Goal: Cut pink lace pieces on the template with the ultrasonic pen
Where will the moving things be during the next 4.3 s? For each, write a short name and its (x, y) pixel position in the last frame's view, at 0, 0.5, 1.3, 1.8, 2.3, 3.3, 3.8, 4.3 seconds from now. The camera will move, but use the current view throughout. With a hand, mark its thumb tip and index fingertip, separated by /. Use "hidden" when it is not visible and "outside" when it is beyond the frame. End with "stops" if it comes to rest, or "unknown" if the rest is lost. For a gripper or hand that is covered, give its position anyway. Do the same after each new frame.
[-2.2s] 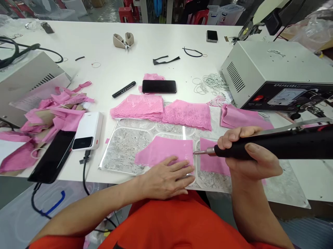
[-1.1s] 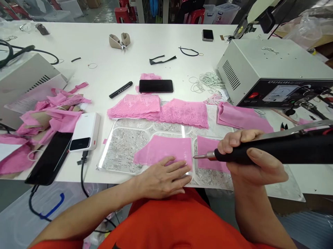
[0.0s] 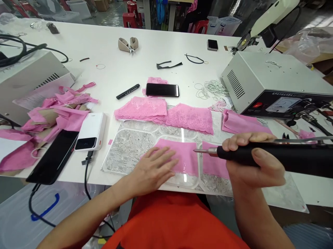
black ultrasonic pen: (278, 156) (254, 144) (237, 136) (228, 135) (198, 135) (184, 141) (183, 142) (270, 141)
left hand: (173, 174)/(178, 162) (159, 167)/(164, 156) (156, 169)/(161, 159) (157, 172)/(160, 161) (146, 179)/(150, 167) (144, 184)/(148, 170) (144, 184)/(148, 170) (151, 181)/(159, 172)
right hand: (253, 148)/(251, 143) (226, 137)/(227, 133) (210, 133)/(212, 128) (206, 133)/(210, 128) (177, 135)/(181, 129) (167, 140)/(171, 136) (166, 141)/(172, 137) (252, 139)/(252, 131)

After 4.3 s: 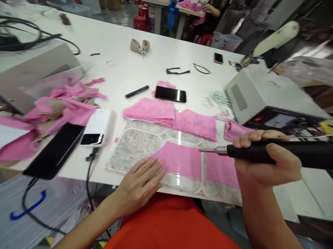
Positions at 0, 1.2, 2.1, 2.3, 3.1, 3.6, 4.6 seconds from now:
black ultrasonic pen: (284, 153) (306, 152) (311, 159) (307, 158) (314, 165) (314, 165) (329, 164)
left hand: (158, 182)/(167, 174) (219, 188)/(219, 172) (215, 197)/(220, 185) (214, 198)/(219, 185) (217, 202)/(219, 191) (218, 203)/(219, 191) (212, 173)/(214, 161)
right hand: (266, 149)/(265, 142) (269, 144)/(270, 139) (280, 151)/(277, 146) (276, 152)/(273, 148) (283, 160)/(276, 153) (284, 160)/(279, 155) (285, 153)/(287, 150)

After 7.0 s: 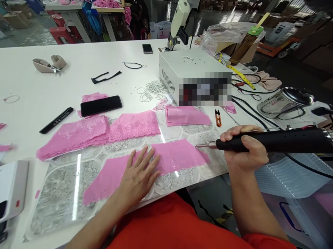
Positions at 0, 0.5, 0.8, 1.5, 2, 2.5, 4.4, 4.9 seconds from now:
black ultrasonic pen: (276, 141) (267, 140) (263, 138) (284, 147) (279, 146) (302, 157) (228, 158) (228, 158)
lined pink lace piece: (177, 155) (177, 155) (177, 155) (177, 155) (177, 155) (177, 155) (144, 171) (128, 176)
left hand: (156, 169)/(160, 157) (156, 169)/(160, 157) (156, 169)/(160, 157) (156, 169)/(160, 157) (156, 169)/(160, 156) (156, 169)/(160, 156) (111, 170)/(109, 172) (90, 188)/(91, 188)
right hand: (242, 138)/(244, 133) (239, 137)/(240, 133) (236, 136)/(236, 131) (250, 141)/(250, 137) (245, 142)/(247, 138) (263, 149)/(265, 145) (188, 189)/(186, 182) (153, 185)/(151, 180)

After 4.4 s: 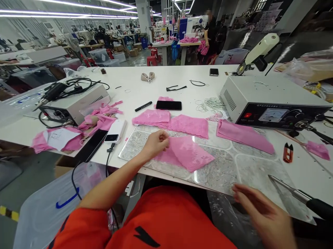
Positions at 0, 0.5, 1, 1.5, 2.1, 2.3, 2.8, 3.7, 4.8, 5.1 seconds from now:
lined pink lace piece: (166, 156) (166, 156) (173, 156) (174, 155) (171, 151) (167, 133) (153, 119) (151, 116) stops
lined pink lace piece: (190, 153) (175, 152) (175, 155) (176, 154) (173, 150) (169, 132) (153, 118) (151, 115) stops
sheer pink lace piece: (189, 125) (189, 125) (189, 125) (189, 125) (189, 125) (189, 125) (189, 125) (183, 122) (167, 152) (167, 152)
left hand: (170, 140)/(169, 140) (152, 146)/(152, 146) (148, 153)/(150, 152) (148, 156)/(149, 156) (147, 146)/(146, 150) (146, 119)/(144, 123) (139, 116)/(139, 118) (174, 119)/(174, 123) (172, 128)/(171, 131) (172, 126)/(172, 129)
right hand: (225, 189)/(223, 185) (192, 168)/(190, 164) (194, 151)/(196, 152) (193, 148)/(194, 148) (189, 151)/(191, 157) (182, 124)/(187, 131) (173, 117)/(171, 118) (188, 128)/(188, 126) (181, 129)/(180, 131) (182, 127)/(180, 130)

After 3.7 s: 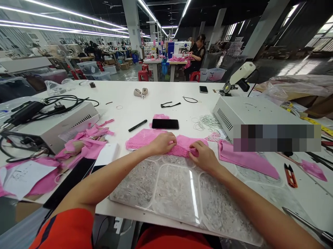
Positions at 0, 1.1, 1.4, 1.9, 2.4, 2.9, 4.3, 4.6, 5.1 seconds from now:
sheer pink lace piece: (184, 145) (169, 183) stops
sheer pink lace piece: hidden (191, 145) (191, 145) (191, 145) (191, 146) (192, 147) (229, 192) stops
plain pink fabric piece: (247, 158) (247, 158) (247, 158) (247, 158) (247, 158) (247, 158) (248, 155) (247, 153) (244, 153)
left hand: (175, 143)/(175, 146) (172, 152)/(172, 155) (172, 149)/(172, 153) (173, 148)/(173, 152) (178, 148)/(177, 149) (197, 153)/(186, 151) (224, 151)/(225, 153) stops
right hand: (191, 151)/(190, 150) (183, 153)/(181, 155) (184, 151)/(182, 154) (177, 151)/(177, 153) (179, 146)/(180, 150) (194, 139)/(196, 142) (260, 167)/(256, 168) (245, 163)/(242, 161) (243, 159)/(242, 162)

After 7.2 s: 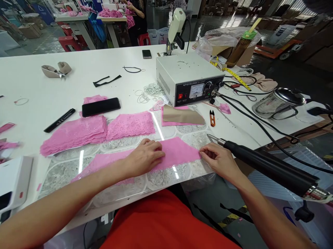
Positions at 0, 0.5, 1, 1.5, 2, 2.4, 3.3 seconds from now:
plain pink fabric piece: (176, 152) (176, 152) (175, 152) (175, 152) (150, 160) (113, 173) (112, 174)
left hand: (162, 157)/(162, 158) (161, 157)/(162, 159) (162, 156)/(162, 159) (162, 156)/(162, 159) (152, 149)/(154, 148) (90, 173)/(95, 169) (84, 182)/(94, 169)
right hand: (201, 151)/(201, 155) (201, 151)/(200, 154) (200, 152)/(200, 155) (202, 150)/(203, 155) (152, 149)/(153, 149) (138, 172)/(137, 168) (132, 181)/(133, 185)

